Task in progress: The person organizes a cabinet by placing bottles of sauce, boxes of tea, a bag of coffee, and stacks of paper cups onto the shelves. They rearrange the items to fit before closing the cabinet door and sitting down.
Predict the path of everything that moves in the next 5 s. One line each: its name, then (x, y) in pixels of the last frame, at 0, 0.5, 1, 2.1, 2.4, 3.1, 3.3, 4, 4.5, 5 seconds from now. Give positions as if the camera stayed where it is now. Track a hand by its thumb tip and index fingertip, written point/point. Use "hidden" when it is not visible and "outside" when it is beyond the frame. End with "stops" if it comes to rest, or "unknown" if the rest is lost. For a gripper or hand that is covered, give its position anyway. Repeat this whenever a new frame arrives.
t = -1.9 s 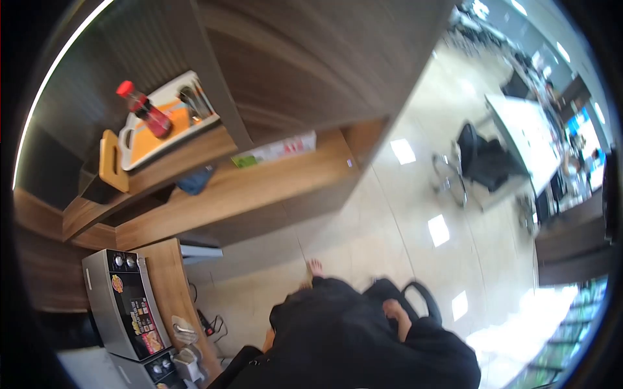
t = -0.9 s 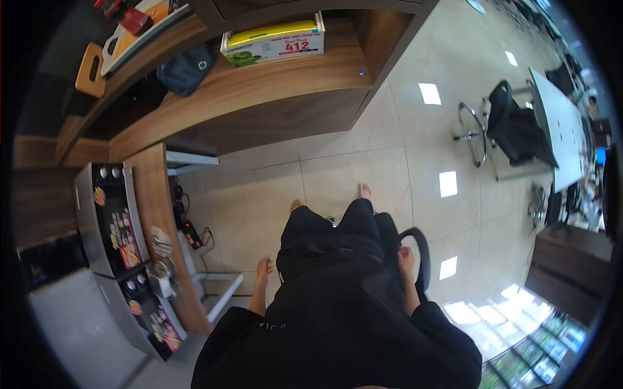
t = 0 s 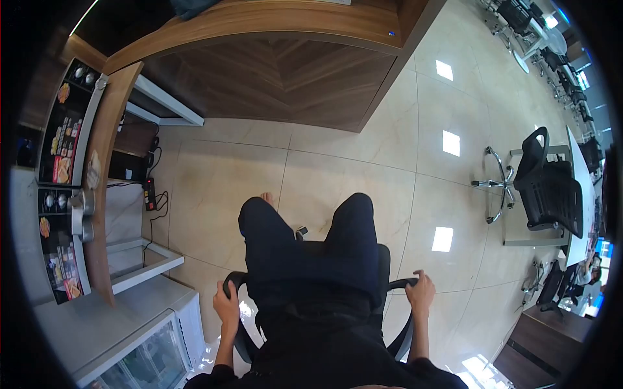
left hand: (231, 284)/(226, 285) (289, 262)/(286, 258) (325, 270)/(326, 267) (340, 270)/(338, 265) stops
right hand: (412, 286)/(416, 274) (394, 273)/(396, 261) (404, 268)/(409, 260) (412, 273)/(412, 265) (412, 274)/(414, 266) stops

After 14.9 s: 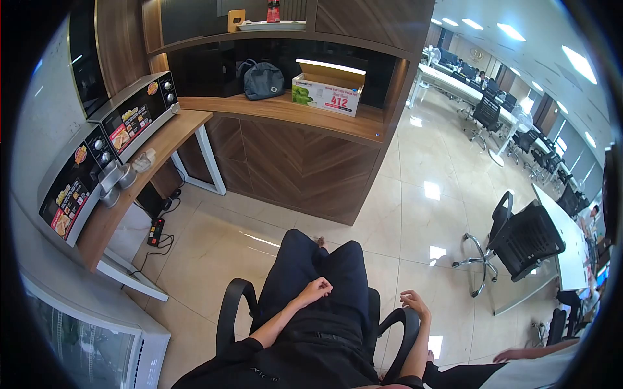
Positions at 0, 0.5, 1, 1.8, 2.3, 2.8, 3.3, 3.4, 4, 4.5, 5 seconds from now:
dark wooden cabinet door: (370, 20) (370, 20) (370, 20) (370, 20) (370, 20) (370, 20) (370, 20) (370, 20) (370, 20) outside (392, 15)
right hand: (401, 297)/(401, 294) (401, 297)/(402, 295) (401, 297)/(401, 294) (401, 298)/(401, 294) (402, 289)/(401, 287) (361, 281)/(360, 277) (361, 241)/(359, 239) (359, 235)/(359, 233) outside outside (310, 130)/(311, 127)

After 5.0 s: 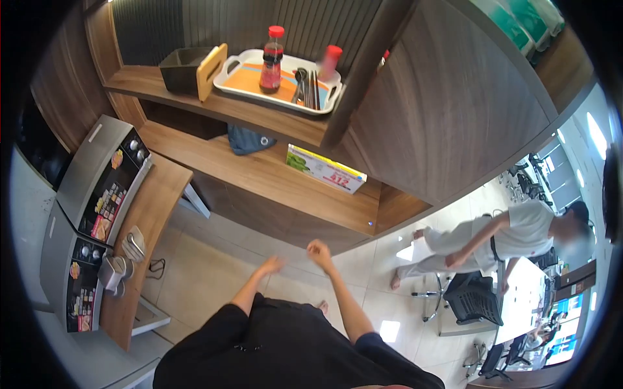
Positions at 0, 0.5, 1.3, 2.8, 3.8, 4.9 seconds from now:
dark wooden cabinet door: (443, 102) (449, 129) (503, 221) (509, 226) stops
short stacks of paper cups in a loose plastic bag: hidden hidden (433, 155) (433, 155) (427, 191) (178, 244)
left hand: (285, 260)/(282, 262) (206, 316)/(204, 318) (221, 302)/(216, 301) (299, 242)/(296, 238) (391, 209)/(382, 184) (178, 262)/(161, 253)
right hand: (308, 249)/(309, 247) (361, 166)/(351, 157) (391, 282)/(387, 274) (417, 219)/(426, 211) (409, 214)/(432, 204) (195, 245)/(188, 233)

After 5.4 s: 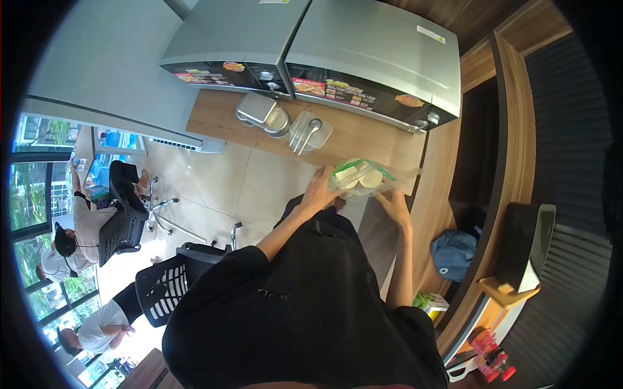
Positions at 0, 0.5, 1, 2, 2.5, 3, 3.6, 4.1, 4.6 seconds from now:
short stacks of paper cups in a loose plastic bag: (360, 178) (363, 137) (363, 123) stops
tall wrapped stacks of paper cups: outside outside outside outside outside outside (346, 323) (353, 178) (360, 146)
left hand: (343, 191)/(335, 169) (350, 149)/(340, 129) (344, 132)/(336, 115) (352, 353)/(367, 354) outside outside (346, 304)/(366, 302) (335, 177)/(338, 153) (334, 155)/(330, 139)
right hand: (373, 195)/(380, 181) (376, 151)/(384, 139) (373, 142)/(389, 138) (350, 367)/(353, 372) outside outside (346, 322)/(366, 321) (357, 190)/(372, 170) (359, 169)/(381, 155)

